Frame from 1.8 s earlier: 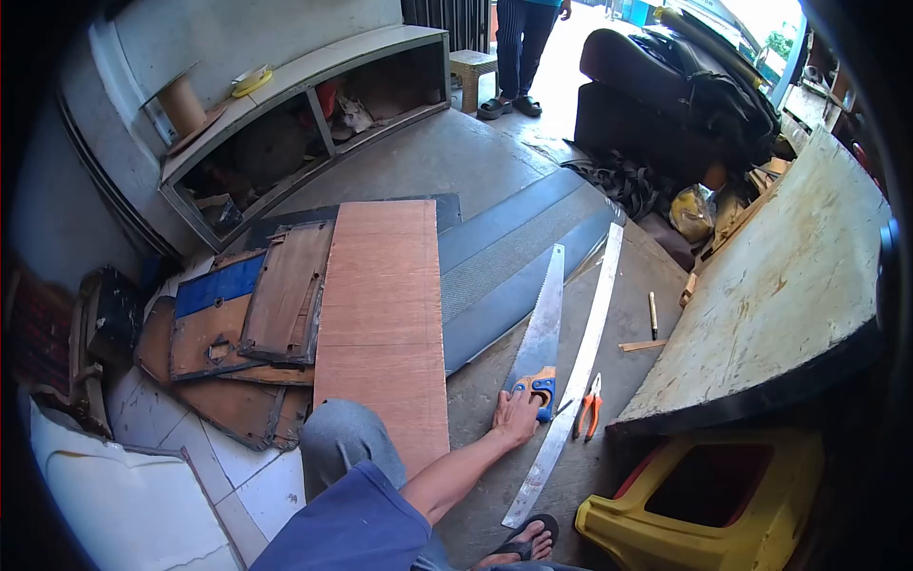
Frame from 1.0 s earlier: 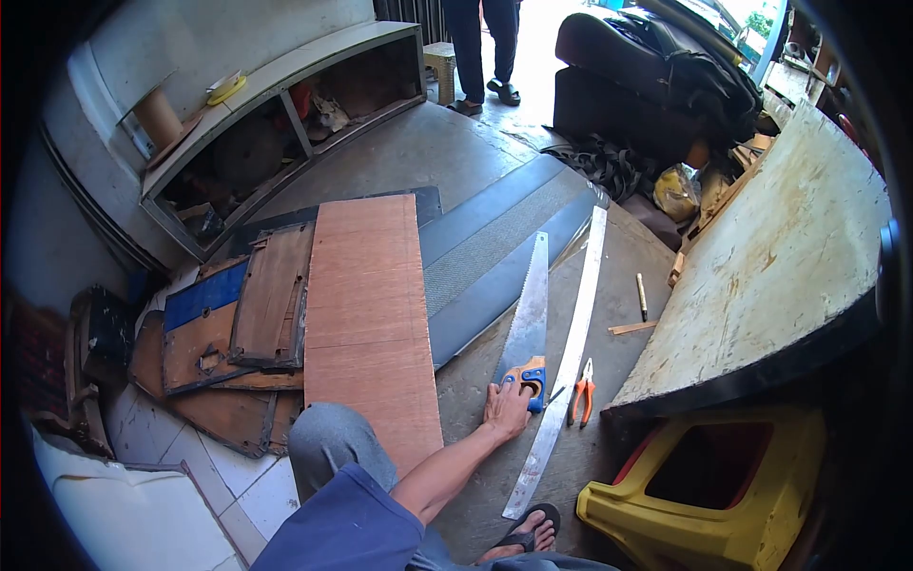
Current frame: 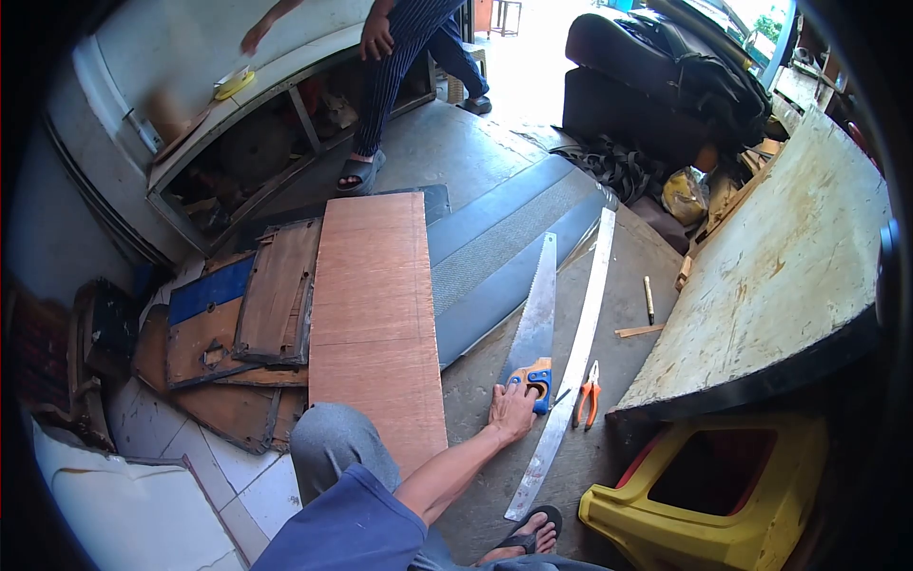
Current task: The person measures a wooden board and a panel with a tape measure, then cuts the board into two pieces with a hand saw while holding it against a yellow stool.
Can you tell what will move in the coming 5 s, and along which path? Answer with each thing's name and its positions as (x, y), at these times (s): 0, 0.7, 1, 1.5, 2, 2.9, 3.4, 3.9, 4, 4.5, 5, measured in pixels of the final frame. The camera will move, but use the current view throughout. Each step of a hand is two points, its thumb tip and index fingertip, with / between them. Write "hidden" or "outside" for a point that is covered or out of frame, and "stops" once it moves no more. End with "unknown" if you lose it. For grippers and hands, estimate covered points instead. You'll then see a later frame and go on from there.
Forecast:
teal tape measure: hidden hidden hidden hidden (320, 382) (436, 327) (433, 332) (441, 331) stops
left hand: (534, 415)/(533, 396) (466, 273)/(463, 258) (299, 414)/(289, 401) (319, 443)/(310, 421) (311, 392)/(308, 360) (316, 328)/(315, 335) stops

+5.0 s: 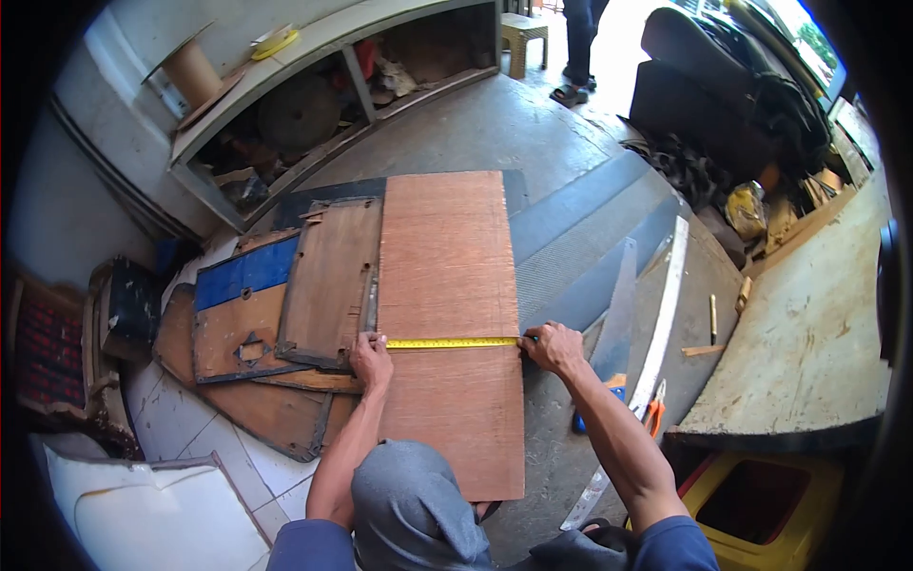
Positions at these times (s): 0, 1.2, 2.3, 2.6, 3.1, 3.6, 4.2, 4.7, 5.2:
small dark-edged wooden panel: (330, 281) (412, 353) (464, 386) (468, 382) stops
teal tape measure: (526, 341) (528, 347) (550, 419) (553, 424) (550, 427) (550, 427) (543, 426) (543, 430) (537, 431)
thin dark pen: hidden (513, 376) (540, 438) (542, 442) (540, 445) (541, 447) (537, 445) stops
left hand: (382, 335)/(376, 337) (404, 449)/(416, 445) (448, 496)/(471, 500) (446, 492)/(468, 496) (432, 495)/(451, 496) (453, 501)/(459, 502) (416, 483)/(412, 483) (404, 368)/(396, 369) (403, 366)/(396, 370)
right hand: (521, 340)/(529, 336) (508, 354)/(517, 349) (540, 423)/(548, 419) (544, 426)/(550, 422) (537, 429)/(547, 425) (541, 430)/(548, 428) (537, 429)/(543, 428) stops

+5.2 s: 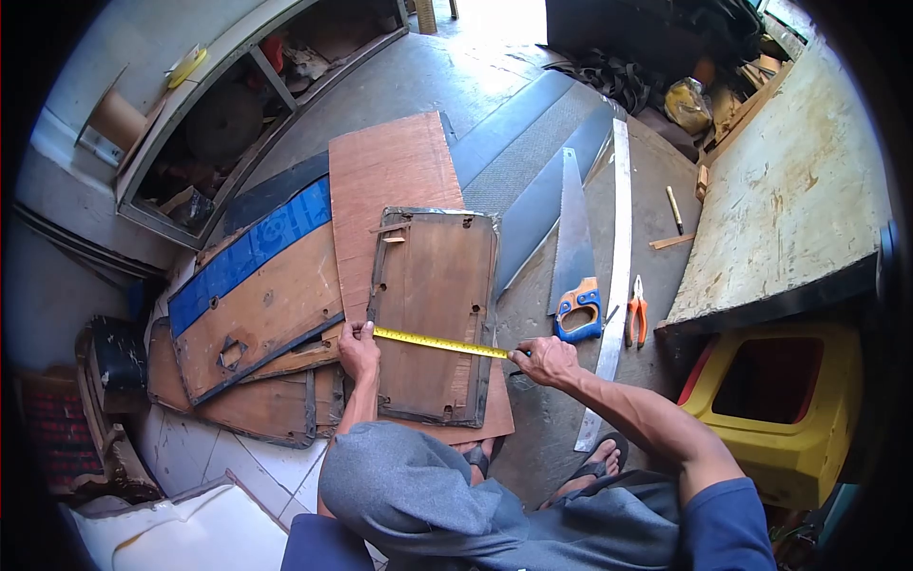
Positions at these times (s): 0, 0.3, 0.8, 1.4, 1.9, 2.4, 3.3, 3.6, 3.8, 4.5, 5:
reddish plywood board: (395, 186) (395, 186) (395, 186) (395, 186) (395, 186) (395, 186) (378, 230) (339, 185) (324, 159) (249, 229) hidden
small dark-edged wooden panel: (432, 314) (432, 314) (432, 314) (432, 314) (437, 327) (255, 374) (246, 363) stops
teal tape measure: (521, 355) (520, 354) (520, 354) (520, 354) (546, 336) (630, 313) stops
yellow plastic stool: (770, 403) (770, 403) (770, 403) (770, 403) (770, 403) (770, 403) (770, 403) (767, 430) (742, 465) (588, 450) (588, 450)
left hand: (368, 322)/(363, 328) (368, 322)/(363, 327) (368, 323)/(363, 328) (368, 323)/(363, 328) (369, 330)/(371, 338) (241, 403)/(234, 401) (294, 282)/(305, 307) (222, 250)/(239, 283) (185, 237)/(206, 265) (132, 289)/(159, 314) unknown

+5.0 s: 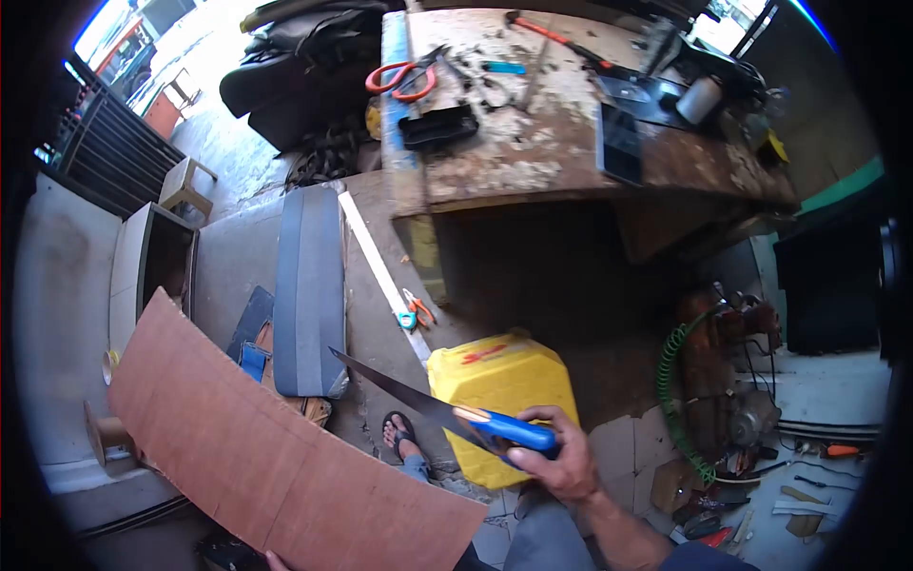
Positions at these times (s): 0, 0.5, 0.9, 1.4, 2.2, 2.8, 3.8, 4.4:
reddish plywood board: (264, 464) (555, 452) (547, 431) (525, 434) (568, 431) (577, 408) (567, 405) (567, 405)
hand saw with blue and orange handle: (435, 410) (724, 428) (716, 455) (656, 482) (674, 444) (657, 398) (640, 392) (631, 362)
left hand: (267, 551)/(280, 533) (499, 537)/(500, 531) (502, 509)/(508, 511) (487, 502)/(476, 506) (570, 294)/(560, 283) (584, 291)/(574, 278) (581, 281)/(559, 286) (569, 279)/(556, 284)
right hand: (515, 453)/(524, 418) (743, 498)/(737, 469) (717, 538)/(715, 506) (660, 551)/(678, 523) (672, 521)/(688, 485) (660, 485)/(669, 458) (649, 473)/(658, 444) (645, 438)/(650, 407)

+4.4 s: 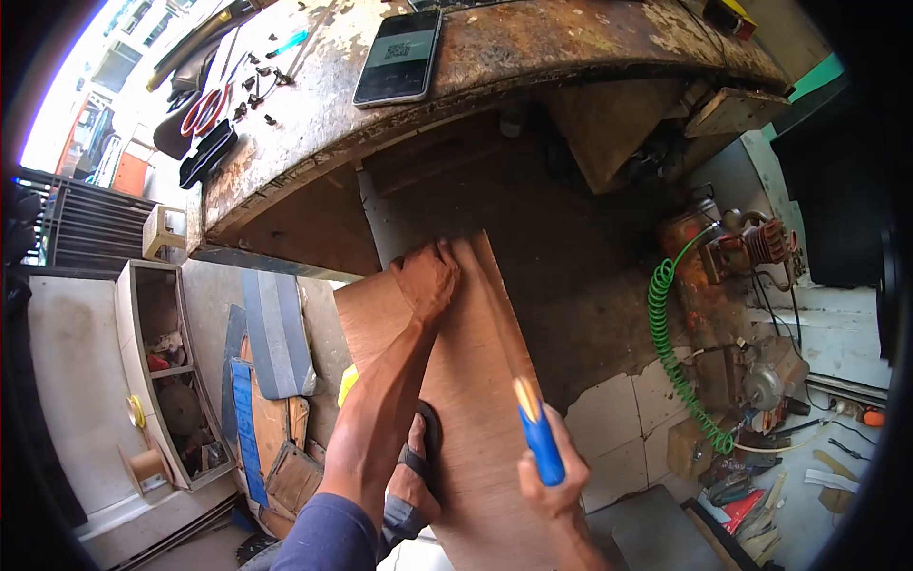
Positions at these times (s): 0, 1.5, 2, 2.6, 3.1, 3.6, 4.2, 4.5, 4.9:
hand saw with blue and orange handle: (511, 350) (507, 361) (532, 442) (502, 364) (541, 451) (553, 471) (541, 459) (537, 457) (560, 534)
left hand: (443, 241)/(439, 249) (436, 241)/(429, 245) (434, 239)/(427, 244) (429, 238)/(423, 243) (435, 239)/(427, 243) (434, 239)/(425, 242) (466, 250)/(424, 240) (482, 277)/(445, 246) (501, 315)/(483, 273)
right hand: (537, 460)/(549, 414) (537, 472)/(549, 425) (554, 514)/(569, 471) (549, 479)/(558, 435) (567, 545)/(581, 512) (566, 565)/(581, 528) (556, 547)/(569, 512) (558, 553)/(577, 515) outside

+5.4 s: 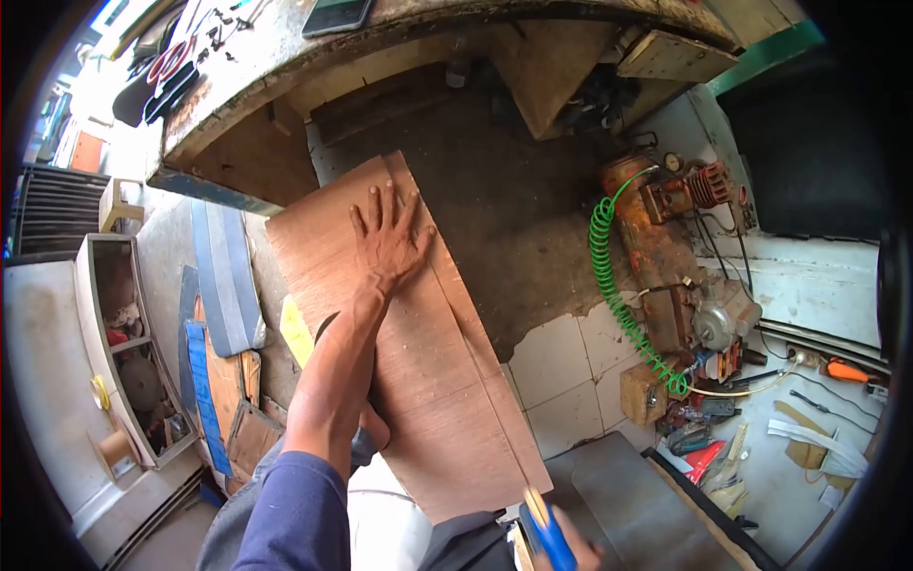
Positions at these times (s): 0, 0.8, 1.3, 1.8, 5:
hand saw with blue and orange handle: (511, 443) (521, 475) (519, 487) (536, 526) (566, 415)
yellow plastic stool: (297, 331) (297, 331) (297, 331) (297, 331) (352, 300)
right hand: (541, 538)/(553, 505) (538, 561)/(553, 528) outside/(554, 549) outside/(562, 557) (469, 399)/(478, 402)

